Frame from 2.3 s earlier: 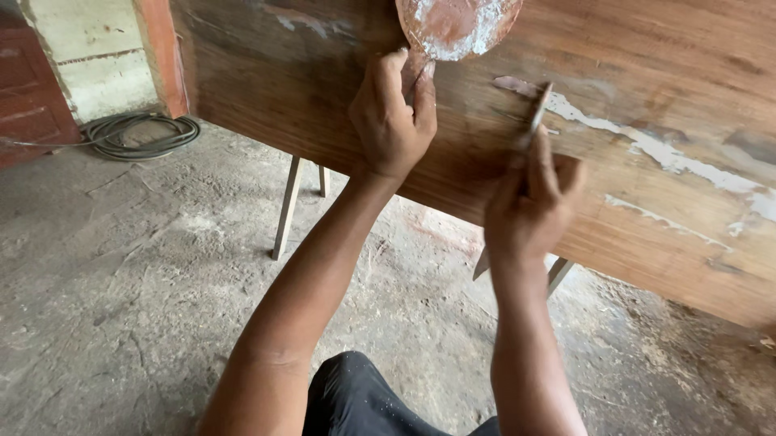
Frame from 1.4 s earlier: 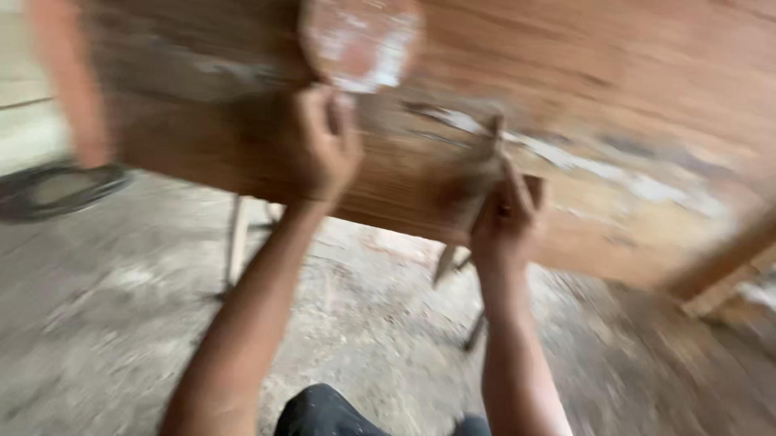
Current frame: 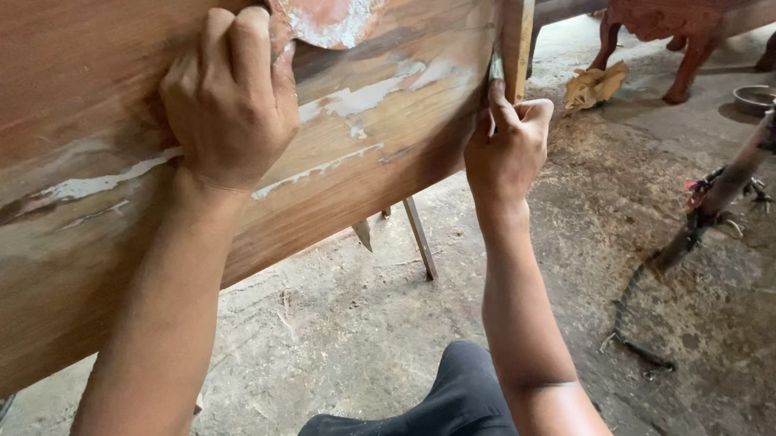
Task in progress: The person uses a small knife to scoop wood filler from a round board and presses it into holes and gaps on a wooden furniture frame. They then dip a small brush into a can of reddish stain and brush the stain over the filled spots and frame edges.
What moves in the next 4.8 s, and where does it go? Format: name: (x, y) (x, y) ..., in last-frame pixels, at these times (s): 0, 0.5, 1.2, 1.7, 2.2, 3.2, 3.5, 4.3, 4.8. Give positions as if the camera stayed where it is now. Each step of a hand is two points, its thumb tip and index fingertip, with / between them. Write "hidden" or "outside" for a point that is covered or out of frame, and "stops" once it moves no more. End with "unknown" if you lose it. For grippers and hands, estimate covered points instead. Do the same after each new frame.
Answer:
round filler board with handle: (327, 17) (331, 12) (335, 8) (332, 3) (336, 13) (344, 2) (346, 23) (346, 295) (302, 164)
small knife with dark handle: (496, 68) (498, 58) (501, 57) (506, 21) (507, 97) (444, 28) (436, 96) outside (673, 164)
left hand: (280, 41)/(267, 30) (276, 47)/(265, 31) (278, 39)/(273, 30) (280, 42)/(273, 30) (279, 37)/(272, 31) (288, 40)/(281, 22) (295, 49)/(281, 22) (224, 394)/(207, 340) (283, 245)/(249, 251)
right hand: (492, 114)/(498, 81) (486, 102)/(500, 67) (494, 98)/(505, 67) (504, 68)/(516, 41) (498, 138)/(506, 104) (465, 71)/(456, 43) (458, 124)/(443, 101) outside (720, 179)/(695, 166)

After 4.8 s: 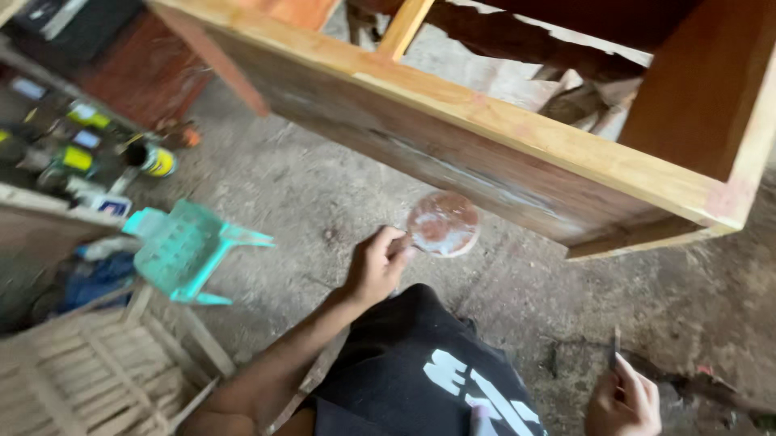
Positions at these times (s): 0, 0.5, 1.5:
round filler board with handle: (443, 224) (386, 171) (635, 88)
small knife with dark handle: (615, 350) (682, 313) (746, 270)
left hand: (411, 249)/(404, 240) (368, 226)/(356, 216) (599, 126)/(588, 113)
right hand: (611, 374)/(615, 361) (680, 341)/(684, 326) (749, 286)/(753, 273)

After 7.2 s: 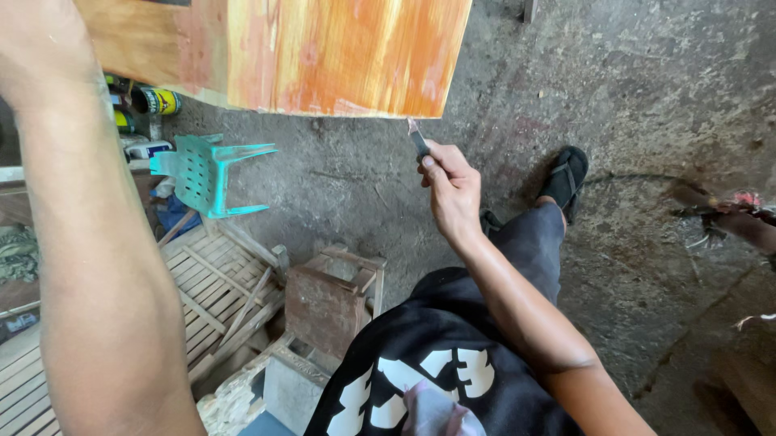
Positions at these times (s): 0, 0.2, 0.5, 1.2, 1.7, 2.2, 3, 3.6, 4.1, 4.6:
round filler board with handle: hidden hidden hidden (252, 97) outside outside outside outside outside outside
small knife with dark handle: (418, 142) (432, 129) (434, 117) outside outside outside outside outside outside hidden
left hand: outside/(51, 4) outside/(53, 5) outside (265, 204)/(271, 179) (563, 74)/(549, 62) outside outside outside outside outside
right hand: (428, 155)/(423, 139) (440, 150)/(435, 135) (442, 132)/(434, 122) outside outside outside outside outside outside unknown

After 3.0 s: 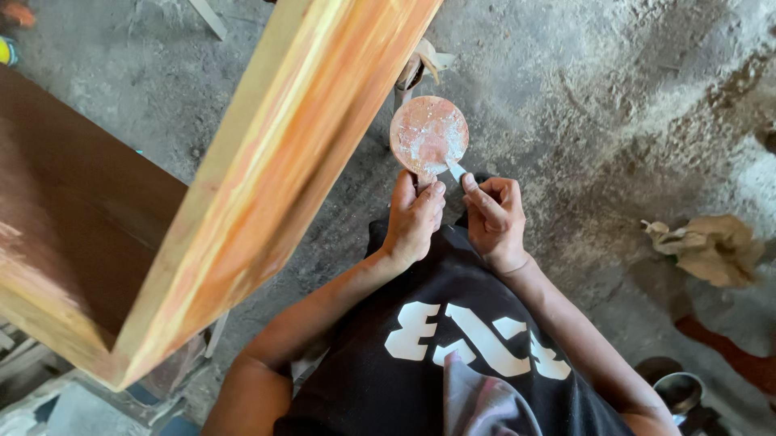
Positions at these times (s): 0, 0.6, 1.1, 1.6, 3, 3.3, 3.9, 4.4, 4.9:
round filler board with handle: (429, 134) (462, 110) (447, 109) (458, 99) (526, 29) (640, 13) outside outside outside
small knife with dark handle: (458, 173) (527, 143) (501, 135) (521, 112) (686, 119) (722, 159) outside outside outside
left hand: (439, 184)/(429, 182) (491, 165)/(477, 162) (478, 169)/(469, 164) (493, 166)/(479, 159) (501, 77)/(493, 81) (602, 41)/(570, 46) outside outside outside
right hand: (469, 195)/(464, 175) (552, 151)/(549, 145) (519, 136)/(523, 132) (543, 124)/(541, 102) (696, 139)/(694, 126) (725, 189)/(724, 180) outside outside outside

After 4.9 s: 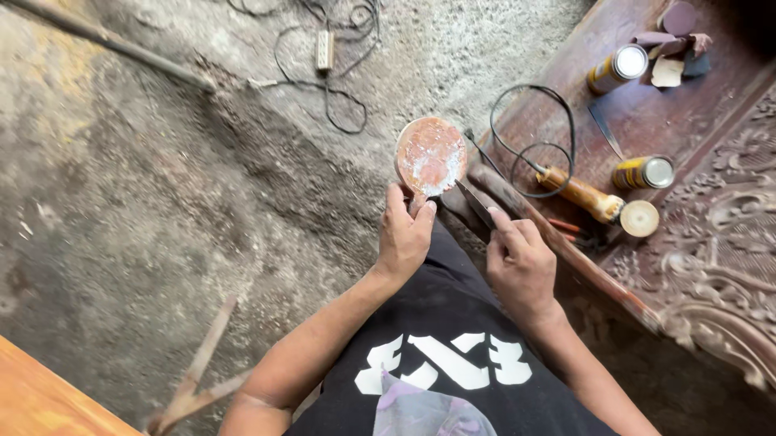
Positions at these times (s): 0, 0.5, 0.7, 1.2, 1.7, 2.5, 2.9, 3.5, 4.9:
round filler board with handle: (432, 156) outside outside outside outside outside outside outside outside
small knife with dark handle: (477, 206) (450, 41) outside outside outside outside outside outside hidden
left hand: (430, 204)/(414, 190) (407, 28)/(395, 18) outside outside outside outside outside outside outside
right hand: (496, 232)/(493, 210) (452, 70)/(451, 38) outside outside outside outside outside outside outside

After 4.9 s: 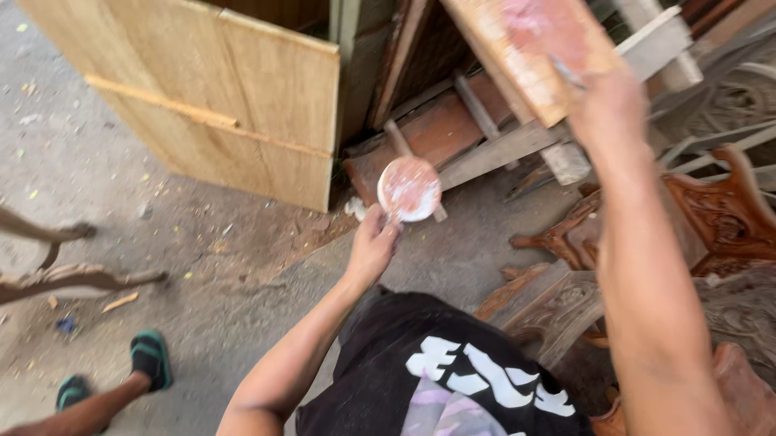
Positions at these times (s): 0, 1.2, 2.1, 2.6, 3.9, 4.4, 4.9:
round filler board with handle: (409, 189) (414, 209) outside outside outside outside outside
small knife with dark handle: (567, 73) (582, 90) outside outside outside outside outside
left hand: (398, 224)/(397, 221) (404, 236)/(403, 231) outside outside outside outside outside
right hand: (566, 93)/(577, 91) (602, 108)/(596, 102) outside outside outside outside outside

